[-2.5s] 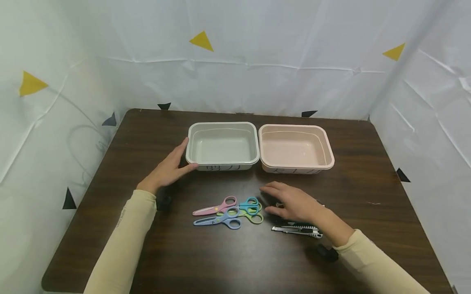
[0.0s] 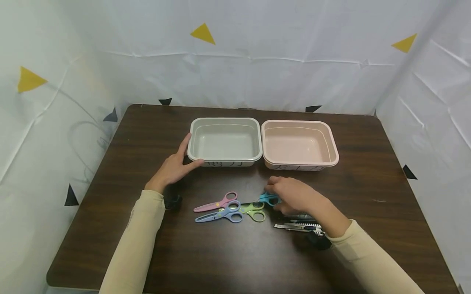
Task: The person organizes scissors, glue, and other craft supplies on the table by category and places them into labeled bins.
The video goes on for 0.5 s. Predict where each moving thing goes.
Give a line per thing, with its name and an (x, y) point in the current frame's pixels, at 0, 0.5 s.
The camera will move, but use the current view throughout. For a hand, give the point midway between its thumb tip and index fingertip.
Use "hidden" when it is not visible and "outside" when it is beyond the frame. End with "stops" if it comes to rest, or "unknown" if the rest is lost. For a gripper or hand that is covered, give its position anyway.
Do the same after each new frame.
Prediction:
teal-handled metal scissors: (260, 200) (257, 169)
right hand: (271, 197) (269, 171)

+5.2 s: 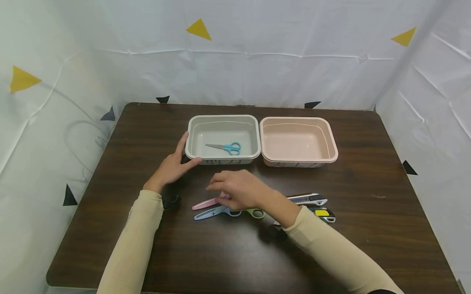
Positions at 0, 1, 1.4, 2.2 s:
right hand: (214, 193) (219, 207) (221, 209) (222, 202)

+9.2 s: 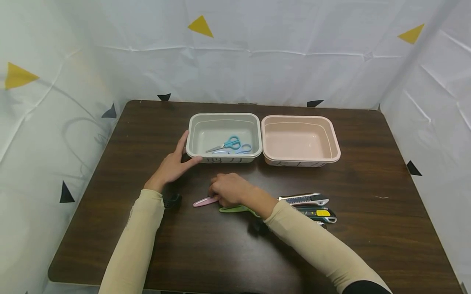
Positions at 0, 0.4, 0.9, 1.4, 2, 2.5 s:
pink plastic scissors: (217, 198) (217, 197) (218, 197) (215, 188) (217, 163) (223, 144)
right hand: (217, 196) (218, 197) (220, 195) (220, 187) (221, 163) (226, 146)

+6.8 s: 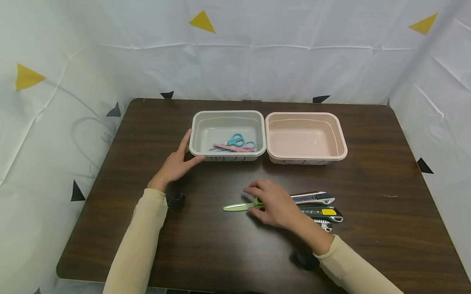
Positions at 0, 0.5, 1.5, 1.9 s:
right hand: (247, 197) (249, 206) stops

